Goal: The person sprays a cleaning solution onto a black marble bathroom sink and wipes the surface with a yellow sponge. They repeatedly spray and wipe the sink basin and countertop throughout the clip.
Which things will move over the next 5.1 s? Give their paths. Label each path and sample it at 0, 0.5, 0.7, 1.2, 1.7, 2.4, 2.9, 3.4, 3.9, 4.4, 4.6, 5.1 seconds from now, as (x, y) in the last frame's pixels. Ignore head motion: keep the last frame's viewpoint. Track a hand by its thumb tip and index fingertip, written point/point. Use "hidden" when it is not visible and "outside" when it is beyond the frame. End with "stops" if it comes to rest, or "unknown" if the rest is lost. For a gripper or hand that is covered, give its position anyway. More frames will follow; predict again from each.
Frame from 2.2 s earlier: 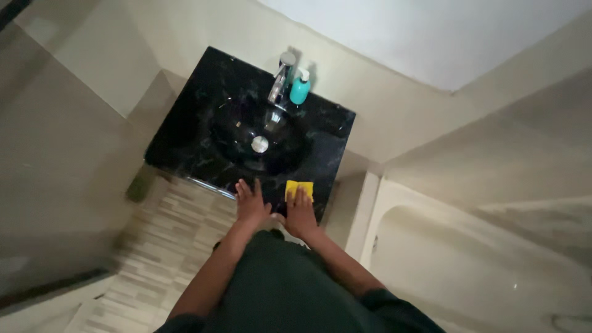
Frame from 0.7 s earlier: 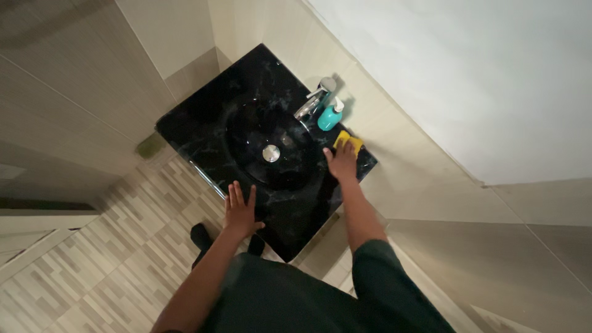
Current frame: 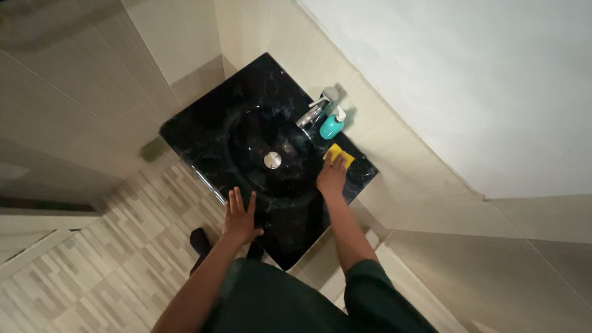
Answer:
yellow sponge: (339, 156) (352, 169) (367, 167) (366, 172) (341, 190) (268, 229) (253, 228) (254, 223) (271, 251) (269, 253) (275, 254) (278, 253)
left hand: (263, 232)/(253, 190) (263, 232)/(253, 190) (261, 234)/(252, 192) (261, 234)/(252, 192) (260, 238)/(251, 195) (237, 239)/(233, 216) (189, 249)/(189, 248) (179, 256)/(182, 247) (185, 258)/(188, 248) stops
right hand: (324, 168)/(332, 149) (338, 184)/(345, 162) (351, 178)/(362, 157) (352, 183)/(359, 162) (325, 203)/(332, 183) (261, 244)/(265, 225) (241, 246)/(247, 223) (241, 242)/(248, 219) (253, 269)/(264, 246) (242, 263)/(265, 248) (249, 251)/(276, 248) (267, 239)/(288, 250)

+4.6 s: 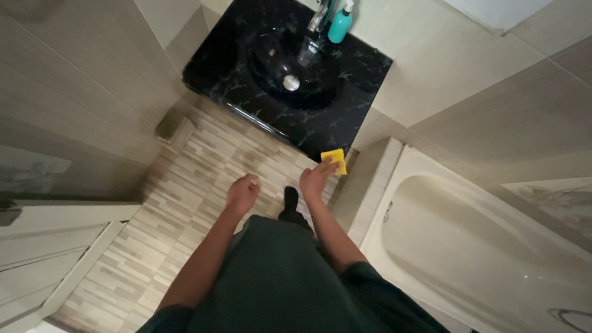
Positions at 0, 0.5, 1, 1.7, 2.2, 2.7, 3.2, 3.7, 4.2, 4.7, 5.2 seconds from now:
yellow sponge: (334, 162) (335, 163) (323, 162) (337, 165) (343, 150) (342, 140) (342, 134) (365, 115) (381, 93) (378, 86) (380, 73)
left hand: (257, 185)/(256, 177) (256, 186)/(255, 178) (256, 188)/(255, 181) (255, 190)/(253, 182) (256, 188)/(254, 180) (257, 187)/(255, 179) (263, 183)/(264, 172) (298, 148)/(292, 129) (326, 128)/(315, 107) (320, 123)/(313, 103) (318, 119)/(309, 101)
right hand: (309, 167)/(334, 156) (322, 152)/(343, 159) (324, 156)/(326, 154) (327, 156)/(337, 153) (320, 157)/(336, 146) (328, 153)/(335, 141) (326, 148)/(338, 130) (340, 128)/(357, 109) (361, 108)/(371, 89) (361, 102)/(366, 86) (363, 91)/(370, 70)

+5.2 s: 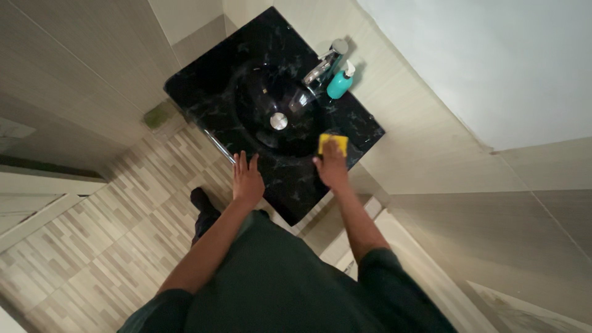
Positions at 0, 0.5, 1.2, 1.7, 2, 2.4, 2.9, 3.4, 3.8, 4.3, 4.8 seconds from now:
yellow sponge: (333, 145) (369, 132) (350, 105) (344, 102) (342, 100) (344, 99) (358, 100) (366, 115) (363, 128) (330, 151) (311, 176)
right hand: (312, 158)/(325, 140) (337, 131)/(361, 122) (325, 116)/(344, 99) (318, 111)/(335, 94) (319, 111)/(335, 91) (322, 110)/(337, 92) (328, 108)/(346, 91) (332, 122)/(353, 107) (341, 134)/(360, 118) (312, 170)/(327, 148) (290, 195)/(305, 173)

